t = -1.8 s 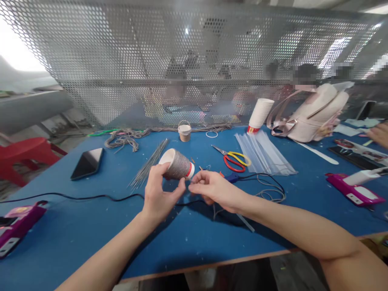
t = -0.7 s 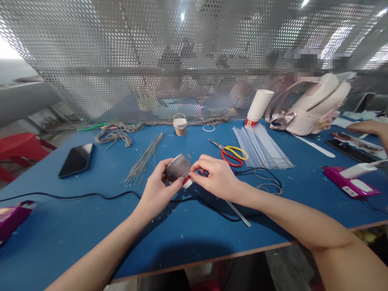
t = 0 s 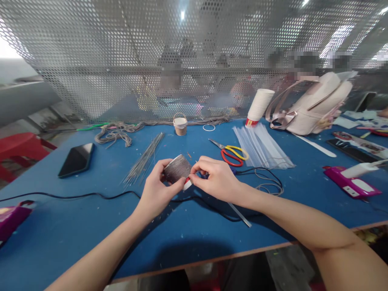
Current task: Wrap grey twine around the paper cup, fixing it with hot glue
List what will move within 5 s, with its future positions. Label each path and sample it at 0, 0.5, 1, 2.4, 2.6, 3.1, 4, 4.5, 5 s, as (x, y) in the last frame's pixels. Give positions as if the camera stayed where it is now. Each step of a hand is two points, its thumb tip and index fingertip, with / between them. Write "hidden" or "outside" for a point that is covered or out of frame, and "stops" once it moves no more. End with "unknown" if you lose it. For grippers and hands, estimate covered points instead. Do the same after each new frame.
twine-wrapped paper cup: (179, 171) (179, 170) (179, 170) (175, 167) stops
blue hot glue gun: (211, 177) (211, 177) (211, 177) (211, 177) (211, 177) (224, 149) (217, 179) (216, 183) (220, 178)
grey twine strand: (267, 187) (267, 187) (267, 187) (194, 198) (219, 204) stops
left hand: (185, 177)/(178, 165) (185, 178)/(177, 165) (184, 179)/(177, 166) (180, 174)/(169, 172) (179, 174)/(166, 170) (180, 173)/(170, 173) stops
right hand: (192, 175)/(193, 178) (194, 175)/(194, 177) (195, 175)/(195, 176) (203, 229)/(208, 224) (221, 177)/(213, 175) (223, 157)/(220, 155) (206, 189)/(217, 193) (206, 191)/(220, 194) (209, 187)/(221, 191)

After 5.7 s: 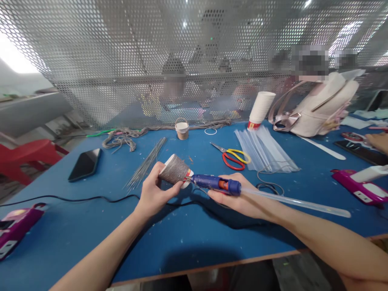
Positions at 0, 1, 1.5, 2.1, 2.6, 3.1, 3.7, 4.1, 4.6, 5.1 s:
twine-wrapped paper cup: (176, 171) (176, 170) (180, 172) (185, 178) (186, 178) (186, 179) (187, 179) (189, 184) (193, 174) (200, 159)
blue hot glue gun: (216, 184) (213, 168) (221, 165) stops
grey twine strand: (203, 192) (203, 192) (197, 184) (266, 188) (266, 188) (266, 187) (225, 209) stops
left hand: (181, 180)/(172, 178) (180, 179)/(171, 176) (184, 182)/(174, 181) (191, 186)/(180, 184) (189, 188)/(180, 184) (188, 189)/(181, 185) (183, 182)/(179, 183) (175, 168)/(187, 175) (164, 162)/(166, 165) (205, 192)/(199, 189)
right hand: (210, 193)/(223, 196) (219, 170)/(208, 164) (194, 188)/(198, 181) (199, 181)/(199, 185) (199, 182)/(201, 185) (199, 183)/(202, 184) (199, 181)/(199, 171) (194, 206)/(191, 166) (194, 191)/(197, 157) (199, 175)/(209, 147)

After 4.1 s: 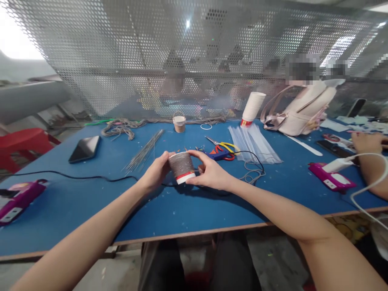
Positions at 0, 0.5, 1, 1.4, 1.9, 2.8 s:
twine-wrapped paper cup: (182, 167) (186, 158) (193, 145) (197, 145) (205, 142) (192, 157)
left hand: (171, 150)/(181, 160) (161, 147)/(162, 150) (195, 173)/(190, 172) (187, 170)/(183, 172) (170, 148)/(166, 158) (131, 217)/(137, 239)
right hand: (186, 184)/(185, 153) (187, 172)/(190, 145) (191, 157)/(202, 136) (194, 158)/(206, 135) (203, 159)/(216, 133) (191, 173)/(200, 145)

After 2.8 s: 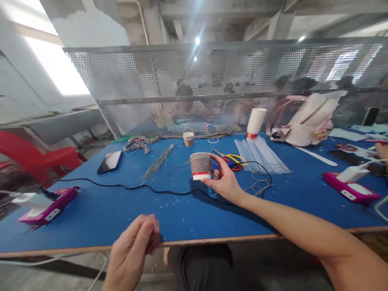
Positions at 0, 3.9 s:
twine-wrapped paper cup: (201, 166) (213, 162)
left hand: (149, 214)/(152, 236) (181, 182)/(190, 185)
right hand: (200, 179)/(208, 155) (217, 184)/(221, 155)

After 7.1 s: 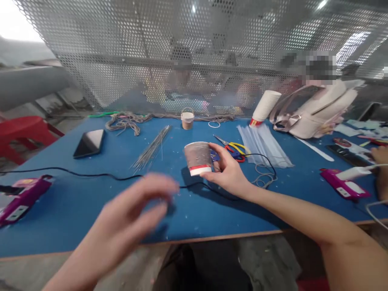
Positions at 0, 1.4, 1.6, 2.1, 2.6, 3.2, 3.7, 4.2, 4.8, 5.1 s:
twine-wrapped paper cup: (198, 158) (189, 144) (187, 147) (187, 149) (186, 149) (183, 148) (185, 151) stops
blue hot glue gun: (217, 162) (217, 162) (213, 158) (228, 142) (219, 161) (215, 149) (211, 162) (211, 167) stops
left hand: (162, 210)/(166, 191) (191, 148)/(185, 138) (188, 149)/(182, 148) (189, 150)/(186, 146) (186, 153)/(183, 156) (185, 150)/(178, 143) (188, 158)/(182, 154) (189, 159)/(185, 151) stops
right hand: (200, 176)/(205, 146) (225, 164)/(216, 159) (226, 161)/(214, 157) (228, 157)/(222, 154) (214, 169)/(215, 168) (208, 157)/(212, 161) (207, 168)/(211, 170) (206, 171)/(212, 174) stops

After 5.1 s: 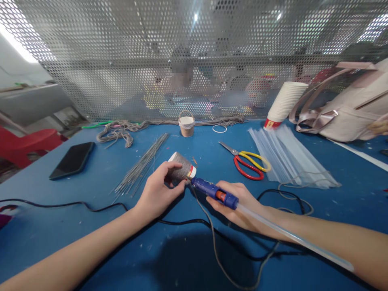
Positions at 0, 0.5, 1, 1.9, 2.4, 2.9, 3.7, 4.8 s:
twine-wrapped paper cup: (182, 167) (182, 167) (182, 167) (183, 168) (183, 166) (183, 166) (184, 167) (174, 156)
blue hot glue gun: (215, 192) (214, 192) (215, 192) (215, 195) (218, 191) (222, 182) (223, 180) (220, 182)
left hand: (185, 180)/(181, 167) (183, 180)/(181, 167) (182, 180)/(181, 168) (182, 180)/(181, 168) (181, 180)/(179, 169) (181, 180)/(179, 169) (180, 181)/(181, 166) (175, 172)/(170, 154)
right hand: (209, 200)/(219, 203) (210, 201)/(220, 204) (211, 200)/(221, 203) (212, 202)/(221, 205) (214, 198)/(228, 201) (214, 190)/(228, 196) (215, 189)/(227, 195) (239, 183)/(225, 182)

